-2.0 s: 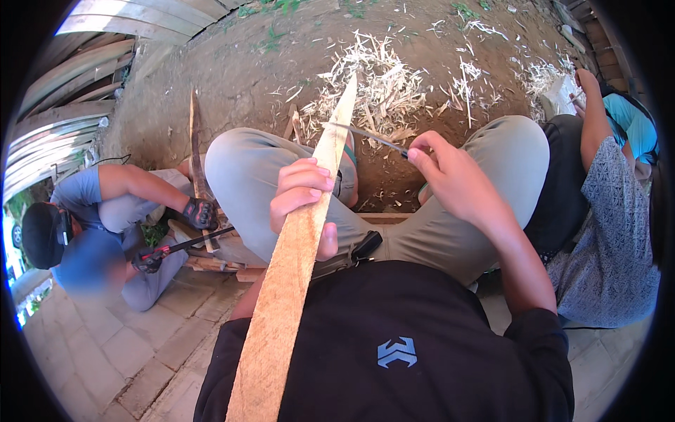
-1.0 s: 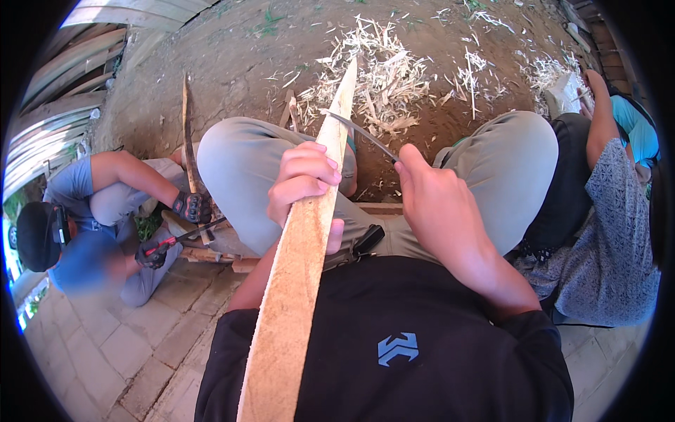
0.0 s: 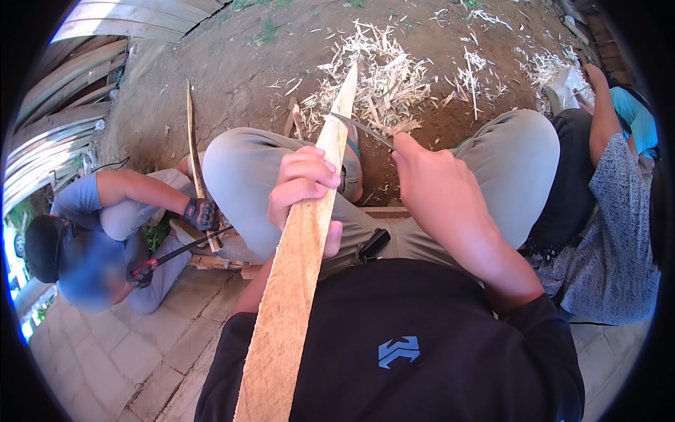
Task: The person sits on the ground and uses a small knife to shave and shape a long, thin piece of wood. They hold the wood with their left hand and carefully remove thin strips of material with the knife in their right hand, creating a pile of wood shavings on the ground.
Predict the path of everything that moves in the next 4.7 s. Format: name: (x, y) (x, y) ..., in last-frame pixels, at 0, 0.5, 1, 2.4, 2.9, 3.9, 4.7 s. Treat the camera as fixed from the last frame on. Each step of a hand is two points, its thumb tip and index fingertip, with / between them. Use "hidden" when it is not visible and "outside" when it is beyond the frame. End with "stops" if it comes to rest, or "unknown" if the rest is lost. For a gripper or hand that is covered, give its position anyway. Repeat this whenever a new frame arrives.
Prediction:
long tapered piece of wood: (303, 232) (298, 236) (282, 234) (291, 233) (293, 228) (287, 222) (288, 223)
small knife: (381, 139) (378, 142) (374, 133) (370, 137) (371, 134) (371, 125) (367, 126)
left hand: (342, 226)/(317, 189) (338, 225)/(313, 189) (323, 222)/(298, 189) (328, 225)/(303, 189) (328, 225)/(303, 188) (321, 224)/(296, 186) (322, 220)/(297, 182)
right hand: (400, 156)/(405, 153) (395, 159)/(398, 156) (394, 163)/(398, 159) (386, 156)/(394, 153) (391, 147)/(399, 149) (398, 151)/(400, 142) (390, 158)/(383, 148)

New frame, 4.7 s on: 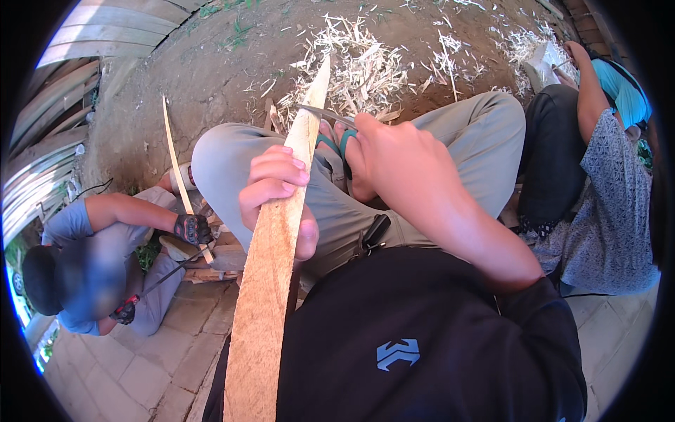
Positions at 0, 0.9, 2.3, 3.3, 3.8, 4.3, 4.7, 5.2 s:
right hand: (372, 150)/(365, 140) (376, 139)/(369, 133) (383, 156)/(379, 147) (382, 148)/(374, 135) (380, 156)/(377, 148) (379, 155)/(377, 148) (380, 155)/(375, 147) (379, 152)/(375, 142)

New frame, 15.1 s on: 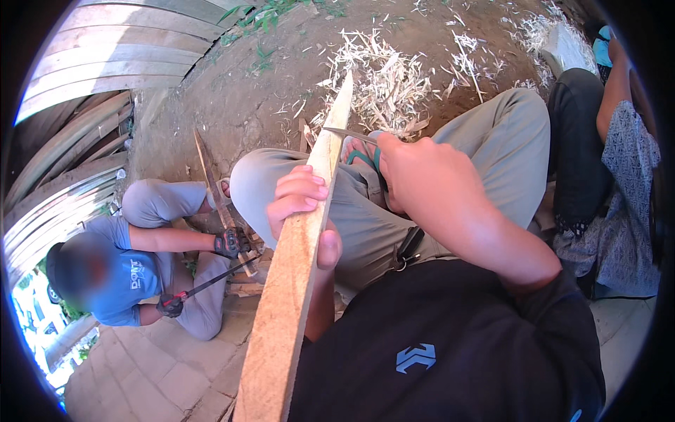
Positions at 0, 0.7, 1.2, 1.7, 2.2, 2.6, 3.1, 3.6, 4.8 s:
long tapered piece of wood: (298, 243) (298, 241) (300, 237) (299, 239) (300, 236) (300, 236) (316, 238) (315, 245) (298, 246)
left hand: (338, 233)/(309, 204) (338, 233)/(310, 202) (338, 233)/(309, 201) (338, 232)/(309, 200) (340, 231)/(310, 198) (340, 233)/(310, 200) (353, 237)/(327, 201) (353, 235)/(325, 202) (342, 222)/(317, 196)
right hand: (403, 166)/(399, 159) (401, 167)/(400, 161) (405, 160)/(402, 154) (399, 157)/(395, 149) (400, 160)/(397, 152) (402, 160)/(397, 153) (398, 150)/(392, 144) (397, 168)/(392, 161) (384, 159)/(386, 153)

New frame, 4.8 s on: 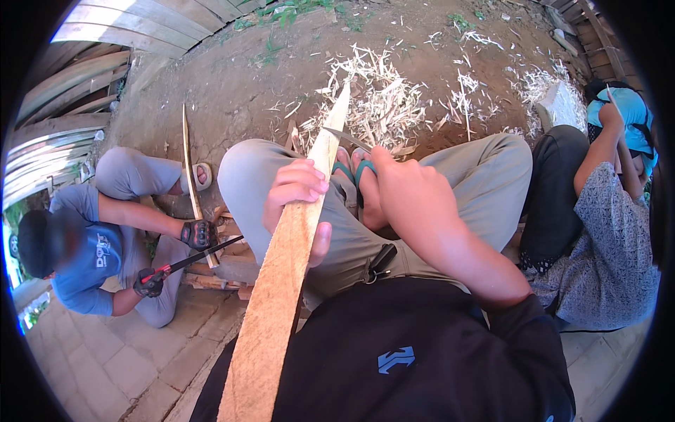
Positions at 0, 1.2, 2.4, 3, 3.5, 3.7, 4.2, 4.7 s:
long tapered piece of wood: (290, 241) (295, 236) (294, 237) (292, 236) (291, 233) (291, 234) (294, 230) (308, 235)
small knife: (363, 146) (363, 137) (362, 129) (357, 129) (354, 122) (351, 128) (366, 120) (375, 122)
right hand: (381, 174)/(383, 169) (376, 165)/(389, 155) (383, 154)/(386, 151) (378, 151)/(377, 147) (361, 144)/(370, 135) (357, 155)/(368, 140) (376, 137)/(378, 130) (388, 136)/(394, 138)

